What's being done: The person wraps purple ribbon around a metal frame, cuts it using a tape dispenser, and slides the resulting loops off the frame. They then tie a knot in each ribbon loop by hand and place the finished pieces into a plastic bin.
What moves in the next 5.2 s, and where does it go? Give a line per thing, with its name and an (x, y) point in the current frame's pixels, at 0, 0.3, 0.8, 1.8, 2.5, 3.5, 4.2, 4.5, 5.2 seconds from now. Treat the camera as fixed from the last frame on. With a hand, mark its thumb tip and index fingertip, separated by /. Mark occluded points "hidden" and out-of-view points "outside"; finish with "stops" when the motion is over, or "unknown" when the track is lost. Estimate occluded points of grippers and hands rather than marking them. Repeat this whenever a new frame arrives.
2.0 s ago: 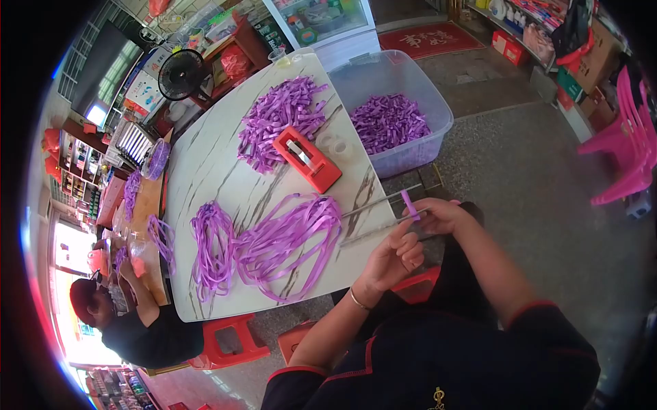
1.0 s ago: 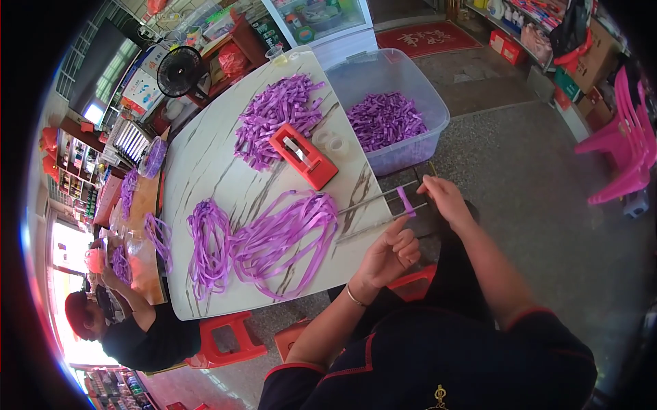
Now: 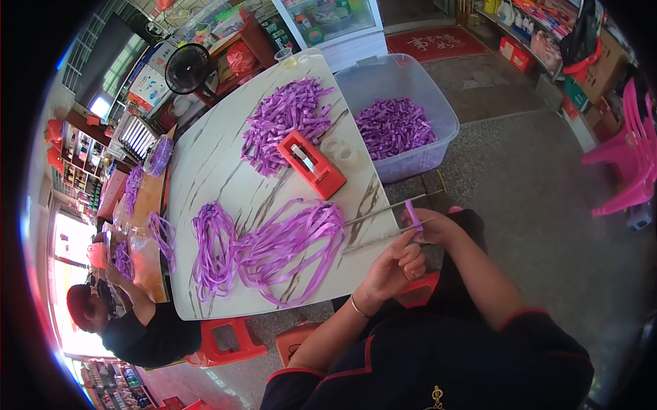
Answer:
purple ribbon loop: (414, 216) (411, 216) (455, 230) hidden hidden hidden hidden hidden hidden
purple ribbon loop: hidden hidden hidden hidden hidden (293, 218) (368, 295) (439, 270) (453, 274)
left hand: (406, 249)/(417, 230) (401, 247)/(417, 229) (428, 248)/(429, 220) (254, 144)/(250, 136) (282, 233)/(280, 230) (283, 210)/(284, 207) (314, 251)/(315, 232) (322, 243)/(322, 233) (466, 258)/(467, 273)
right hand: (408, 213)/(399, 217) (411, 202)/(399, 212) (449, 225)/(434, 213) (363, 271)/(361, 266) (357, 276)/(362, 270) (335, 241)/(325, 210) (423, 316)/(402, 317) (476, 275)/(458, 258) (473, 261)/(449, 231)

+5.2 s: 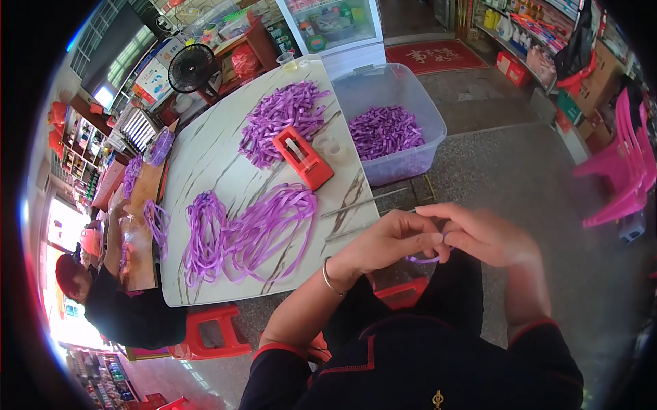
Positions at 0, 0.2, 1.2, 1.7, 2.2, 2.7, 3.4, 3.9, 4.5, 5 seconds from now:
purple ribbon loop: (429, 253) (444, 221) (431, 232) (446, 248) (440, 292) (437, 269) (409, 276) (418, 248) (395, 200) (398, 211)
left hand: (441, 237)/(443, 253) (438, 217)/(444, 222) (371, 209)/(381, 222) (380, 257)/(381, 272) (397, 253)/(394, 270) (407, 265)/(401, 276) (403, 260)/(395, 274) (401, 243)/(405, 238) (384, 187)/(382, 185) (391, 192)/(384, 190)
right hand: (449, 241)/(425, 213) (473, 204)/(469, 191) (482, 260)/(479, 253) (483, 235)/(506, 185) (422, 262)/(423, 252) (422, 257)/(426, 259) (419, 270)/(420, 261) (433, 238)/(432, 247) (403, 205)/(399, 210) (403, 217)/(398, 221)

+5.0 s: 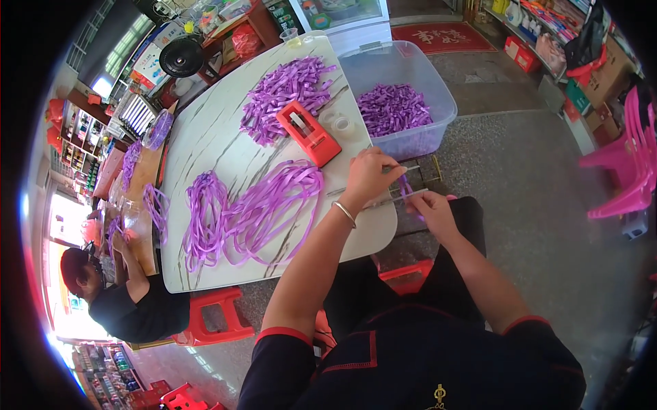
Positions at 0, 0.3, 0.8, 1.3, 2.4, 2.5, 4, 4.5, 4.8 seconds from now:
purple ribbon loop: (408, 191) (416, 222) (425, 245) (435, 240) (409, 197) (405, 198) (405, 190) (403, 186) (402, 184)
left hand: (401, 170)/(393, 168) (398, 168)/(392, 165) (397, 166)/(391, 165) (397, 166)/(391, 165) (400, 173)/(397, 171) (398, 174)/(394, 173) (398, 173)/(394, 170) (399, 173)/(394, 174) (397, 184)/(398, 184)
right hand: (412, 197)/(407, 201) (435, 271)/(429, 274) (445, 323)/(442, 320) (465, 322)/(459, 310) (404, 184)/(401, 194) (407, 197)/(403, 206) stops

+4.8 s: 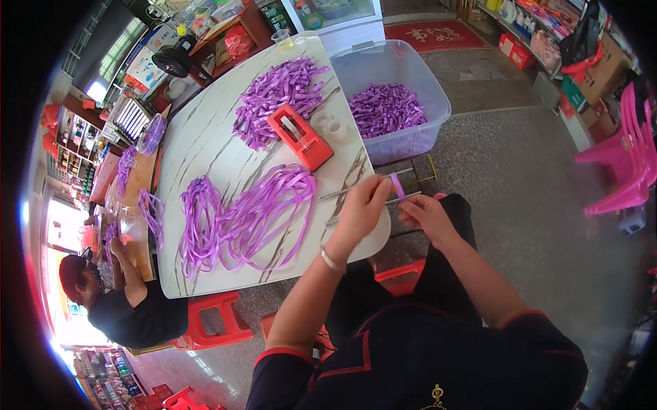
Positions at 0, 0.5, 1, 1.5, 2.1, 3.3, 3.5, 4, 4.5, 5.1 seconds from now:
purple ribbon loop: (396, 187) (399, 187) (397, 189) (398, 193) (399, 209) (404, 195) (403, 194) stops
left hand: (391, 187)/(393, 187) (396, 216)/(406, 205) (393, 220)/(400, 206) (398, 224)/(404, 204) (398, 221)/(407, 204) (396, 219)/(407, 201) (395, 218)/(405, 202) (396, 221)/(405, 203) stops
right hand: (404, 203)/(401, 206) (407, 202)/(403, 207) (380, 145)/(380, 151) (302, 138)/(308, 142) (322, 158)/(329, 161) (400, 188)/(409, 182) (402, 188)/(411, 181) (407, 188)/(419, 167) (401, 185)/(392, 190) (404, 187)/(398, 192)

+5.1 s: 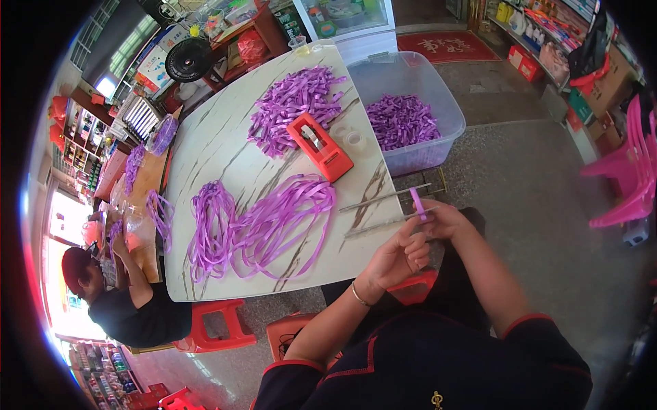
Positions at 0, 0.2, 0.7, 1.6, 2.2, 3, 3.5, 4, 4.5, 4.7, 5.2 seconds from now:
right hand: (418, 200)/(413, 205) (420, 196)/(416, 202) (423, 198)/(424, 202) (409, 203)/(402, 212) (404, 211)/(425, 201) (421, 201)/(425, 205) (414, 203)/(412, 207) (411, 201)/(399, 204) (416, 193)/(403, 196) (417, 192)/(404, 195) (419, 190)/(411, 197)

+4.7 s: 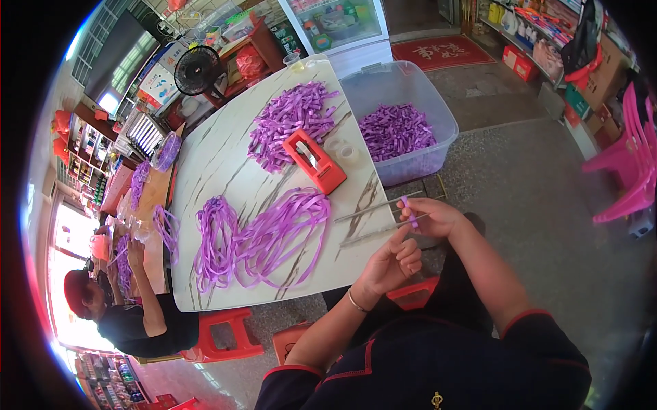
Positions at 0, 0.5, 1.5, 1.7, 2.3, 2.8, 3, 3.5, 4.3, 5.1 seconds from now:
purple ribbon loop: (410, 212) (412, 211) (324, 182) hidden hidden hidden hidden hidden hidden hidden
purple ribbon loop: hidden hidden hidden hidden hidden hidden (243, 187) (250, 174) (412, 236) (424, 223)
left hand: (402, 244)/(412, 227) (401, 239)/(415, 225) (311, 180)/(315, 183) (245, 127)/(244, 121) (291, 191)/(288, 186) (278, 179)/(274, 176) (239, 152)/(232, 150) (246, 166)/(235, 156) (397, 230)/(410, 232) (420, 222)/(422, 225)
right hand: (410, 200)/(398, 204) (412, 198)/(404, 205) (384, 246)/(371, 239) (373, 257)/(365, 252) (371, 260)/(366, 256) (369, 260)/(365, 256) (371, 258)/(368, 255) (373, 217)/(363, 192) (418, 214)/(412, 210) (434, 223)/(426, 219)

